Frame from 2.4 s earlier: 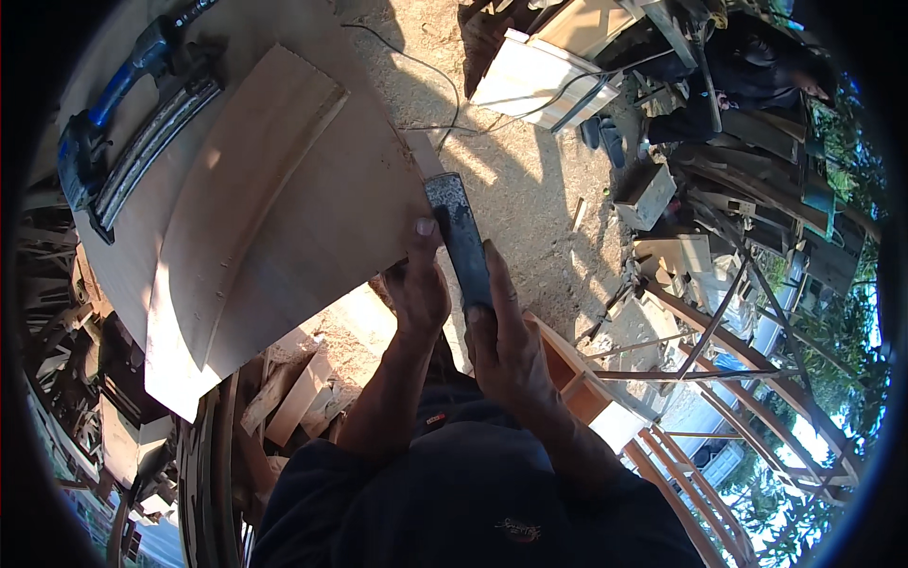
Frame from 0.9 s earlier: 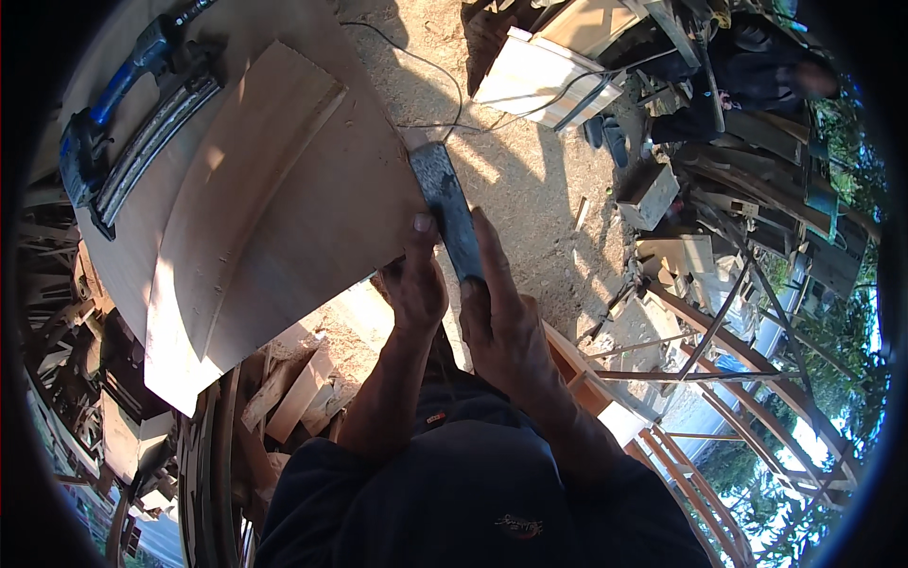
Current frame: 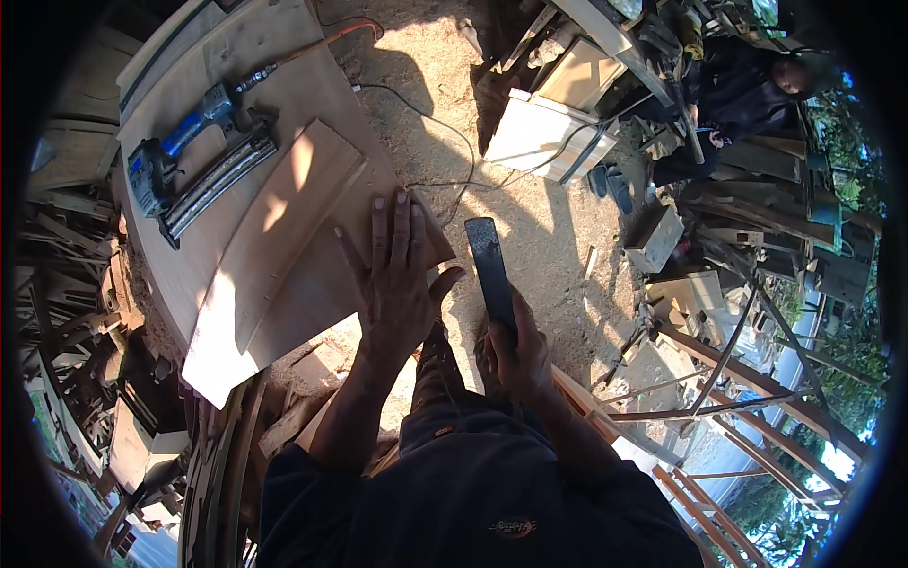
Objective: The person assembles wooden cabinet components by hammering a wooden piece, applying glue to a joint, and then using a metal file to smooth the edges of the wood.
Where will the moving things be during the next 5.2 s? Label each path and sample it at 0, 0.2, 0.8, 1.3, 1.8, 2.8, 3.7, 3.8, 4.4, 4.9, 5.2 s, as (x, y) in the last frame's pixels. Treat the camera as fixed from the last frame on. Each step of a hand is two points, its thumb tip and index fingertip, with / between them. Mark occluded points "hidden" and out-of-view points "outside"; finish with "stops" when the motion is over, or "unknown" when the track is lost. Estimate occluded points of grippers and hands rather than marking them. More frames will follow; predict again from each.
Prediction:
flat metal file blade: (492, 280) (510, 272) (534, 280) (474, 346) (444, 351) (345, 228) (348, 181) (343, 171) (368, 146) stops
claw hammer: (586, 152) (586, 152) (586, 152) (586, 152) (595, 145) hidden (241, 66) (247, 55) (289, 30) (314, 20) (319, 18)
left hand: (454, 258)/(413, 200) (467, 338)/(453, 282) (476, 331)/(479, 301) (466, 367)/(461, 346) (472, 333)/(442, 322) (328, 194)/(308, 192) (350, 155)/(302, 167) (343, 148)/(301, 158) (366, 122)/(335, 138) stops
right hand: (499, 322)/(511, 281) (511, 321)/(519, 286) (546, 330)/(545, 304) (545, 326)/(536, 310) (668, 149)/(677, 134) (663, 81)/(666, 85) (264, 40)/(241, 66) (265, 36)/(244, 62) (288, 13)/(282, 39) (299, 14)/(298, 36) (300, 15)/(297, 42)

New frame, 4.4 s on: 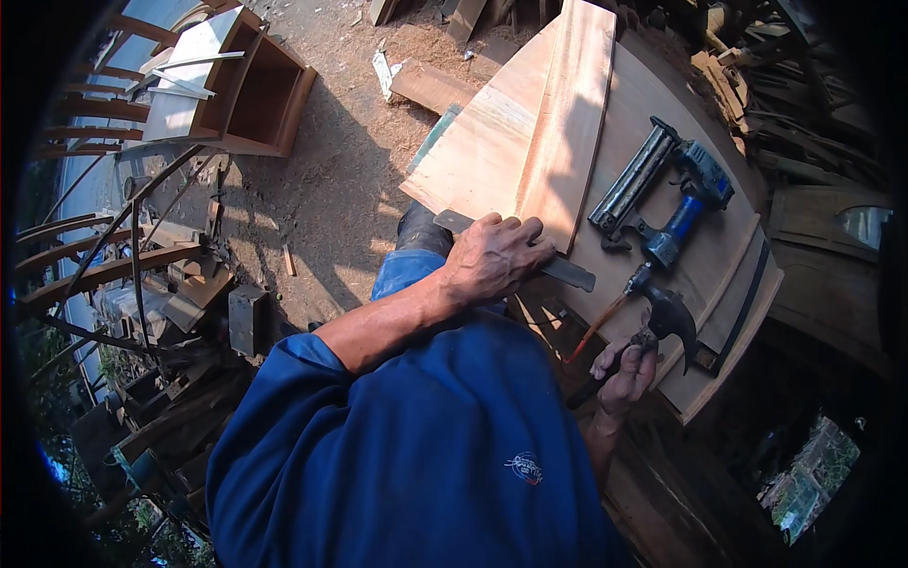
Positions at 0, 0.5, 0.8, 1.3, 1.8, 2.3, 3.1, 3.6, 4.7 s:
claw hammer: (641, 345) (624, 359) (621, 361) (643, 367) (628, 364) (653, 367) (644, 360) (671, 369) (634, 362)
left hand: (526, 271)/(545, 248) (527, 269)/(541, 249) (526, 270)/(539, 247) (535, 268)/(538, 249) (535, 260)/(536, 246) (535, 244)/(532, 236) (528, 244)/(534, 230) (533, 261)/(531, 244) (532, 248)/(532, 238)
right hand: (637, 347)/(632, 324) (628, 350)/(621, 331) (626, 348)/(618, 324) (644, 349)/(644, 314) (631, 340)/(621, 319) (656, 341)/(660, 308) (639, 331)/(629, 305) (678, 350)/(676, 314) (625, 333)/(620, 313)

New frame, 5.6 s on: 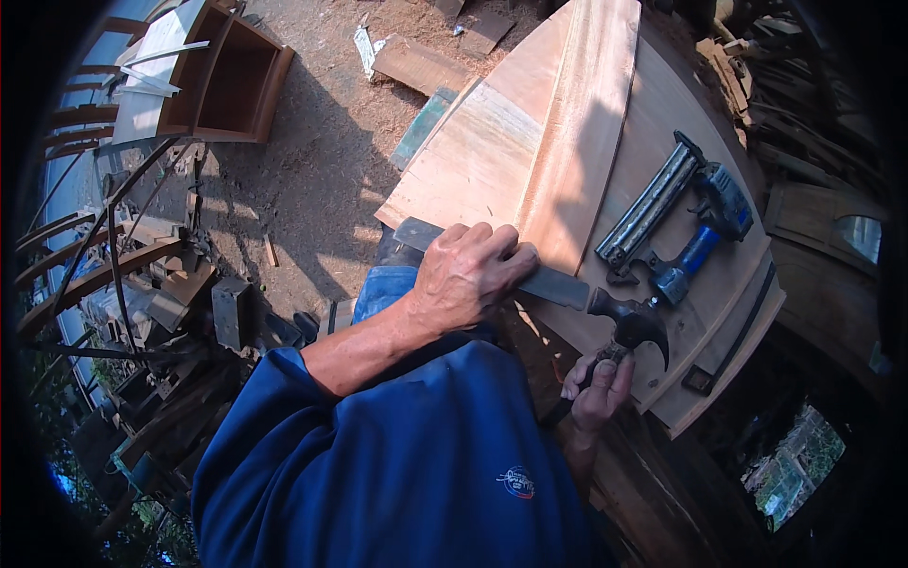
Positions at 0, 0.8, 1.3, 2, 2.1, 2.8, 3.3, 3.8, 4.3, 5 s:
flat metal file blade: (492, 264) (508, 273) (508, 268) (513, 279) (509, 276) (507, 261) (502, 262) (498, 258) (491, 256) (498, 277)
claw hammer: (610, 354) (632, 367) (646, 374) (666, 402) (663, 402) (650, 370) (633, 351) (617, 342) (604, 340) (657, 378)
left hand: (515, 278)/(518, 263) (534, 286)/(530, 271) (528, 287)/(529, 270) (539, 299)/(537, 284) (536, 295)/(536, 279) (528, 276)/(527, 262) (525, 277)/(525, 266) (519, 270)/(524, 256) (515, 268)/(515, 254) (521, 299)/(519, 280)
right hand: (611, 358)/(601, 334) (634, 380)/(633, 341) (635, 374)/(630, 345) (679, 418)/(686, 375) (675, 415)/(680, 372) (662, 377)/(660, 340) (641, 362)/(637, 326) (618, 352)/(612, 322) (626, 354)/(624, 321) (671, 390)/(666, 349)

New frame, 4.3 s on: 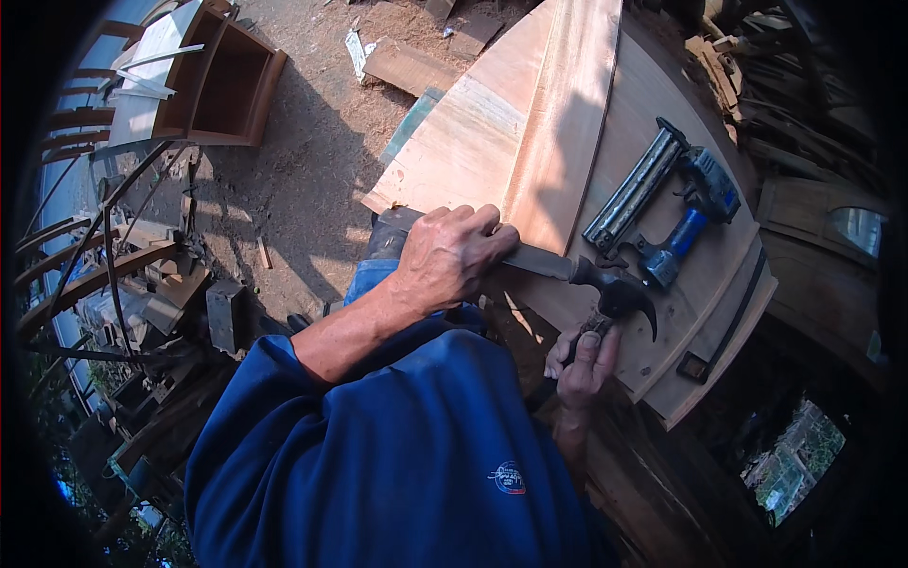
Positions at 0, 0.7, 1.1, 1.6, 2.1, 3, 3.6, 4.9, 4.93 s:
flat metal file blade: (475, 246) (482, 264) (485, 255) (483, 250) (483, 247) (478, 236) (477, 235) (472, 242) (472, 241)
claw hammer: (593, 328) (649, 365) (652, 374) (650, 368) (644, 350) (651, 351) (615, 324) (627, 341) (628, 341)
left hand: (499, 256)/(499, 243) (505, 286)/(502, 266) (501, 272)/(502, 254) (509, 264)/(505, 251) (506, 258)/(505, 246) (503, 247)/(502, 238) (500, 249)/(498, 240) (499, 255)/(490, 242) (500, 255)/(491, 242)
right hand: (616, 341)/(613, 309) (664, 376)/(657, 336) (668, 384)/(666, 336) (667, 382)/(667, 333) (662, 362)/(656, 317) (666, 360)/(659, 318) (613, 334)/(612, 298) (624, 347)/(626, 313) (617, 344)/(619, 313)

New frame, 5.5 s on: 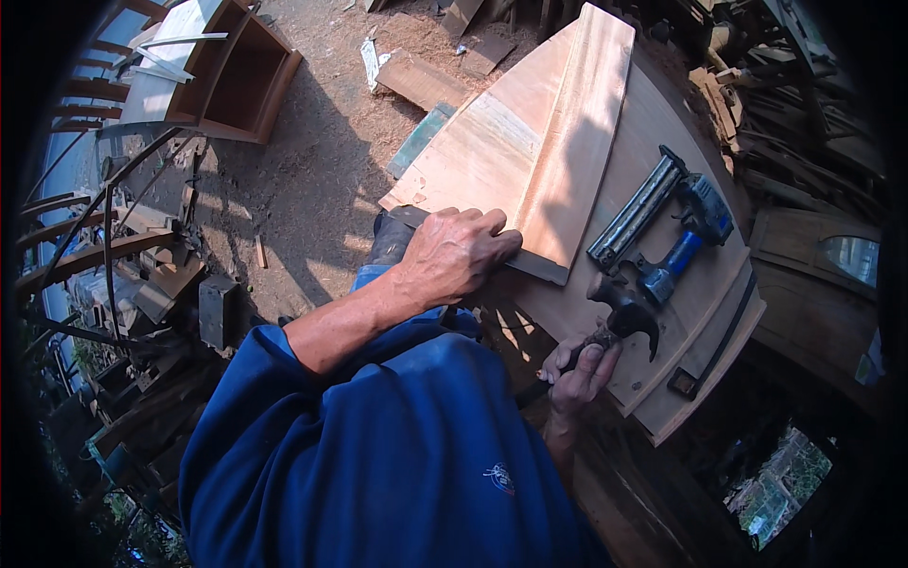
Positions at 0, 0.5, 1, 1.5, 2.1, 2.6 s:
flat metal file blade: (480, 246) (476, 264) (378, 196) (383, 169) (468, 245) (475, 249)
claw hammer: (599, 341) (627, 348) stops
left hand: (498, 259)/(491, 248) (495, 281)/(494, 266) (400, 204)/(391, 191) (400, 173)/(389, 163) (484, 257)/(482, 247) (494, 259)/(488, 250)
right hand: (602, 345)/(602, 317) (637, 354)/(629, 322) (630, 350)/(634, 316) (632, 348)/(633, 315) (635, 353)/(635, 321) (638, 358)/(637, 322)

